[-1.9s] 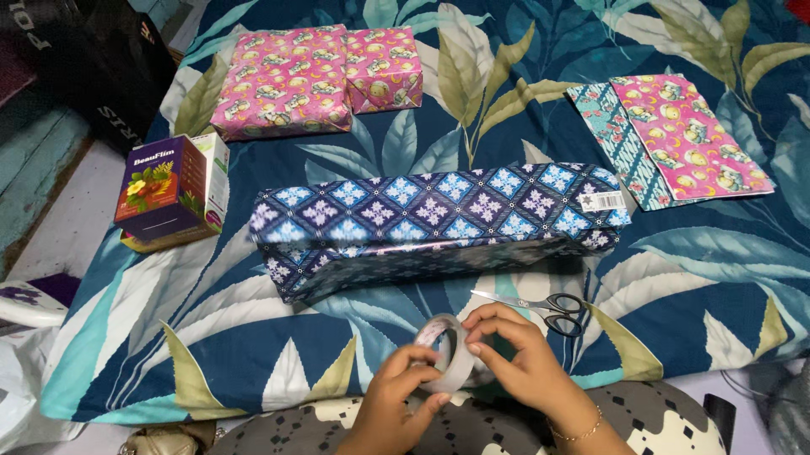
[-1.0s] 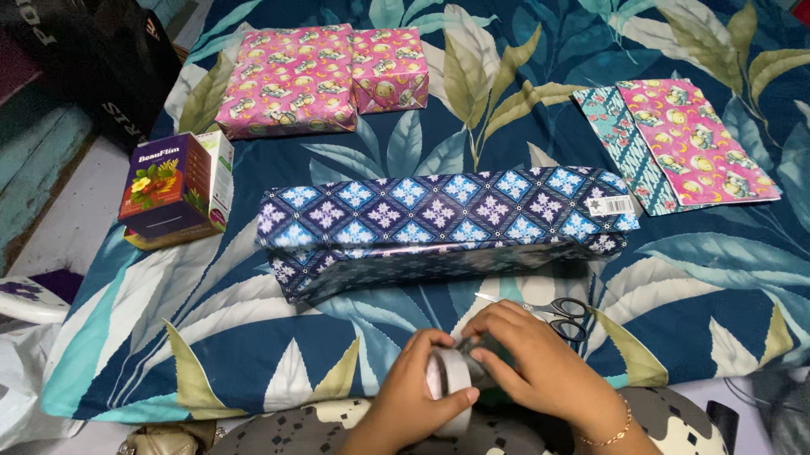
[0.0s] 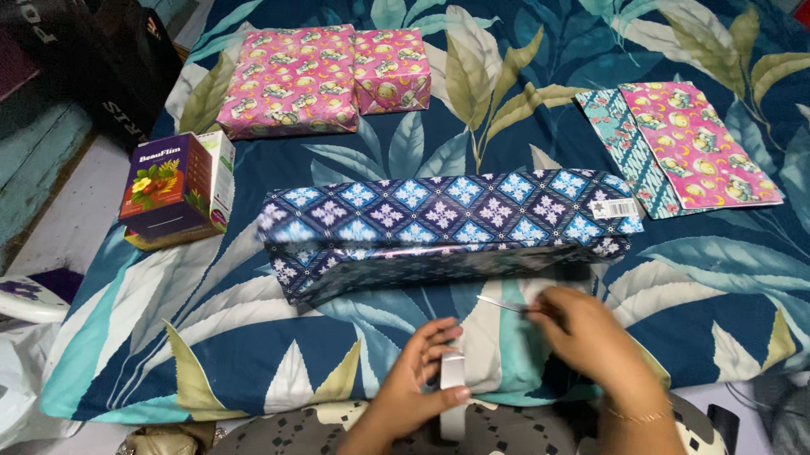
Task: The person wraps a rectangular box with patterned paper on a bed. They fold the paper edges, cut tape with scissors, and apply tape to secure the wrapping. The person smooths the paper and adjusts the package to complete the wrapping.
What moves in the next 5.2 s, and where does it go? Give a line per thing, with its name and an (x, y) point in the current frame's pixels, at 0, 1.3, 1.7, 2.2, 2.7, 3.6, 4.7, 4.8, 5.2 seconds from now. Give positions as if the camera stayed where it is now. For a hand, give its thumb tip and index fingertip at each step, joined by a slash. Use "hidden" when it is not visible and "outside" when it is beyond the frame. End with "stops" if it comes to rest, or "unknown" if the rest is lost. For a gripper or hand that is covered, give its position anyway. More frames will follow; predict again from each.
roll of clear tape: (452, 393) (426, 361) (431, 371) (436, 367) (394, 353) (388, 374) stops
black-handled scissors: (534, 311) (500, 321) (507, 329) (511, 342) (505, 316) (496, 315) stops
left hand: (465, 395)/(450, 325) (440, 355)/(437, 302) (446, 380)/(439, 307) (452, 391)/(399, 289) (434, 379)/(409, 296) (432, 353)/(418, 299) (380, 275)/(378, 249) (375, 274)/(372, 250) (370, 271)/(350, 245)
right hand: (530, 317)/(539, 306) (534, 345)/(509, 316) (544, 351)/(518, 323) (537, 361)/(517, 336) (534, 333)/(526, 307) (473, 332)/(476, 329) (455, 262)/(459, 216) (457, 259)/(458, 210) (434, 282)/(435, 241)

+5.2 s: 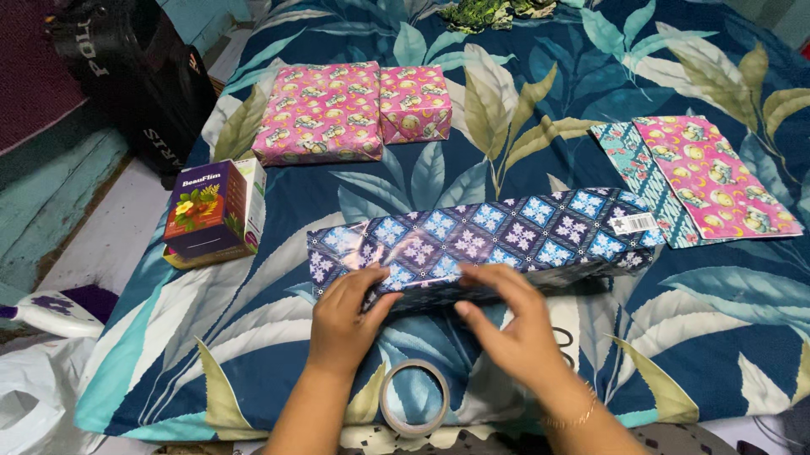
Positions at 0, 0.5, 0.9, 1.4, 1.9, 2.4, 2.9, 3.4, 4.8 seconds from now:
roll of clear tape: (414, 398) (414, 398) (414, 398) (414, 398) (414, 398) (414, 398) (414, 398) (414, 398) (448, 380)
left hand: (398, 296)/(380, 271) (394, 299)/(365, 280) (387, 299)/(363, 292) (385, 299)/(382, 292) (385, 300)/(393, 276) (383, 305)/(399, 280) (387, 302)/(377, 293) (401, 302)/(375, 275) (462, 409)/(455, 391)
right hand: (462, 308)/(463, 268) (427, 307)/(399, 297) (439, 296)/(397, 299) (442, 290)/(397, 299) (442, 293)/(400, 299) (445, 309)/(408, 301) (517, 324)/(472, 312) (548, 337)/(510, 329) (479, 382)/(470, 359)

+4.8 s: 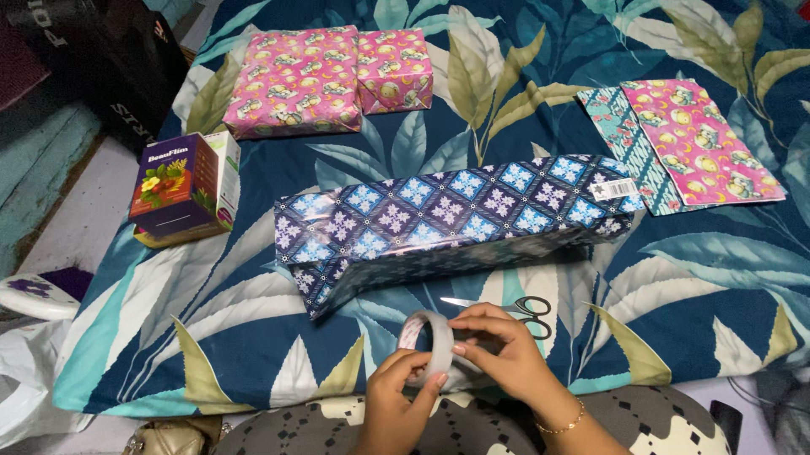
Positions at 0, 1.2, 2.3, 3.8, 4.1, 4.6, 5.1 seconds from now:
roll of clear tape: (425, 348) (441, 376) (451, 374) (440, 385) (430, 368) (407, 352) (400, 349)
black-handled scissors: (509, 311) (509, 311) (505, 312) (515, 353) (507, 344) (512, 307) (521, 305)
left hand: (441, 376)/(435, 359) (463, 369)/(436, 332) (458, 387)/(449, 315) (446, 412)/(447, 324) (447, 405)/(434, 305) (458, 381)/(441, 303) (473, 390)/(484, 330)
right hand: (459, 350)/(451, 328) (472, 343)/(473, 336) (504, 299)/(511, 294) (549, 370)/(563, 361) (543, 360)/(552, 343) (539, 345)/(539, 330) (492, 340)/(491, 332)

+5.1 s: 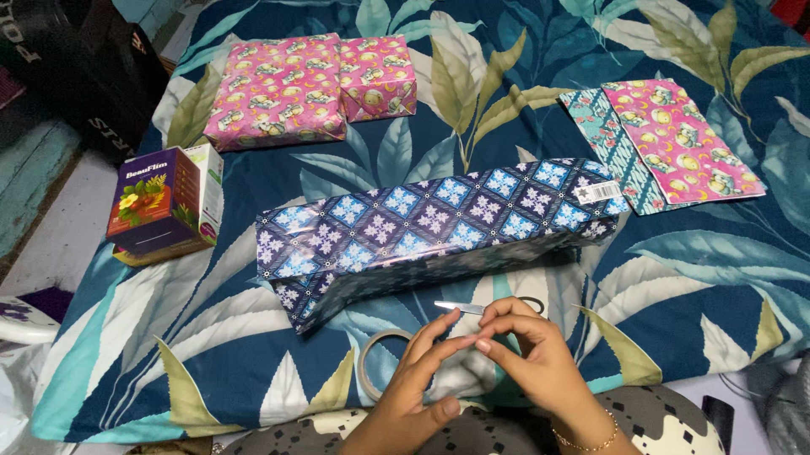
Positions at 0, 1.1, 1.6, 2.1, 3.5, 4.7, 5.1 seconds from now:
left hand: (461, 403)/(472, 340) (489, 258)/(498, 243) (487, 254)/(489, 249) (498, 259)/(489, 251) (496, 254)/(509, 245) (497, 254)/(497, 219) (437, 380)/(428, 321)
right hand: (481, 348)/(480, 340) (537, 253)/(542, 248) (517, 246)/(525, 244) (512, 244)/(519, 244) (529, 246)/(544, 230) (556, 279)/(566, 271) (510, 306)/(518, 297)

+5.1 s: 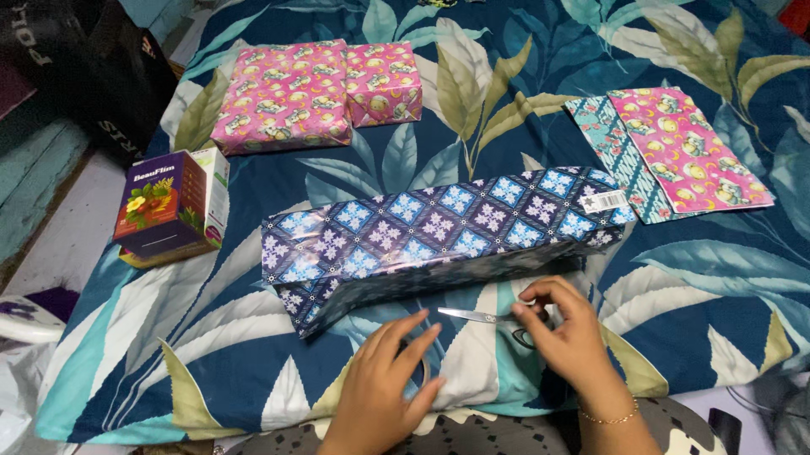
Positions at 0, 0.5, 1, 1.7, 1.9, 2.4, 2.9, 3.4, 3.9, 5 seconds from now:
roll of clear tape: hidden (415, 350) (430, 350) (442, 353) (442, 354) (451, 363) (466, 389) (464, 380) (435, 366) (444, 364)
black-handled scissors: (505, 321) (505, 321) (505, 321) (505, 321) (505, 321) (505, 321) (505, 321) (505, 321) (507, 326) (520, 329)
left hand: (441, 381)/(433, 322) (422, 394)/(421, 378) (437, 390)/(434, 377) (457, 396)/(436, 314) (458, 398)/(440, 313) (471, 385)/(443, 318) (481, 400)/(450, 312) (479, 399)/(455, 308) (449, 385)/(432, 297) (456, 392)/(453, 303)
right hand: (516, 308)/(524, 299) (465, 327)/(450, 313) (462, 337)/(459, 324) (464, 330)/(461, 319) (464, 326)/(461, 316) (470, 329)/(474, 325) (472, 319)/(478, 316) (465, 323)/(478, 306) (530, 339)/(517, 309) (551, 348)/(520, 326)

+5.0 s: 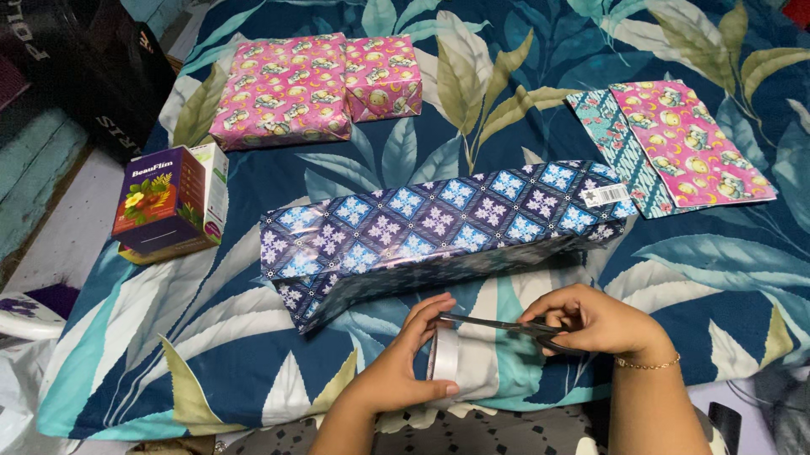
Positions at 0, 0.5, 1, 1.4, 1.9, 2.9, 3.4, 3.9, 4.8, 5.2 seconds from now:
long box in blue patterned wrapping paper: (442, 235) (442, 235) (442, 235) (442, 235) (442, 235) (446, 249) stops
roll of clear tape: (443, 364) (447, 367) (410, 351) (415, 356) stops
black-handled scissors: (519, 329) (520, 334) (512, 320) stops
left hand: (455, 392)/(453, 303) (464, 401)/(437, 287) (446, 385)/(429, 287) (464, 387)/(463, 314) (461, 392)/(480, 328) (416, 298)/(427, 272) (416, 301)/(426, 278) (415, 297)/(425, 276) (416, 285)/(423, 268) (415, 282)/(422, 268)
right hand: (550, 348)/(519, 325) (550, 353)/(523, 330) (539, 341)/(531, 315) (506, 318)/(494, 306) (490, 336)/(487, 332) (536, 280)/(586, 236) (546, 283)/(591, 251) (544, 289)/(600, 253) (511, 285)/(546, 237) (487, 284)/(486, 259)

